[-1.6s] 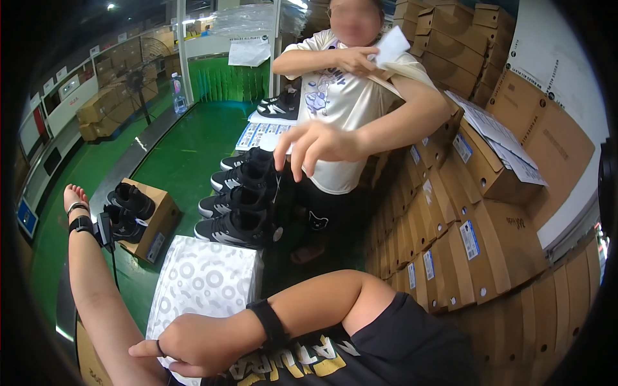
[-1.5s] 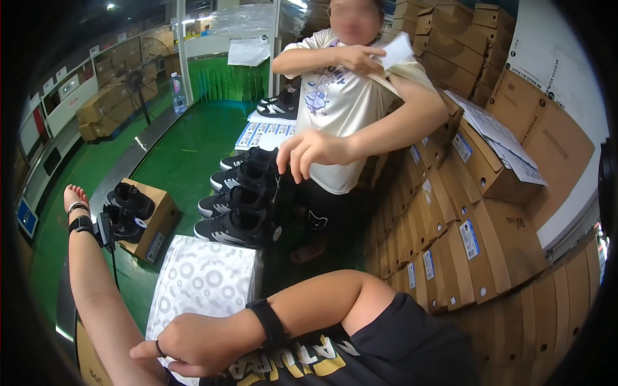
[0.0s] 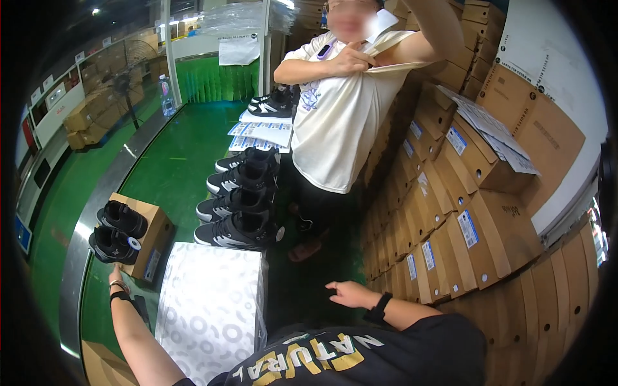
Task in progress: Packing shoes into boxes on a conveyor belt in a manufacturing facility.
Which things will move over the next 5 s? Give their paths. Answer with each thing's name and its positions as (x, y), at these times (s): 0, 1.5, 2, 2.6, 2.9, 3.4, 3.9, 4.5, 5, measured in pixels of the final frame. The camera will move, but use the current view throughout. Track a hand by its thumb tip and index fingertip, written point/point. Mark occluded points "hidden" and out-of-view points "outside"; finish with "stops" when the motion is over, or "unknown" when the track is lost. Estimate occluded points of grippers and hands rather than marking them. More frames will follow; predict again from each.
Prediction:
right hand: (329, 301)/(324, 289) outside outside outside outside outside outside outside outside

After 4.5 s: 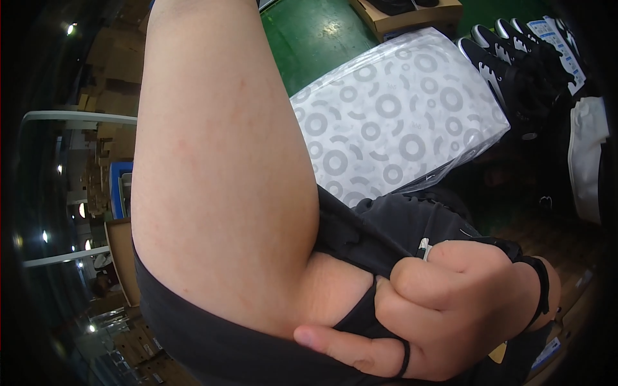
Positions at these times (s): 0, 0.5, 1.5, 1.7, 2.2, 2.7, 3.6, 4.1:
left hand: outside outside outside outside (443, 80)/(449, 63) (419, 137)/(426, 120) outside (207, 120)/(198, 116)
right hand: (374, 328)/(306, 323) (399, 336)/(336, 314) (435, 184)/(435, 150) (445, 181)/(442, 149) (473, 206)/(478, 200) (456, 256)/(455, 259) (463, 206)/(465, 207) (440, 205)/(443, 201)

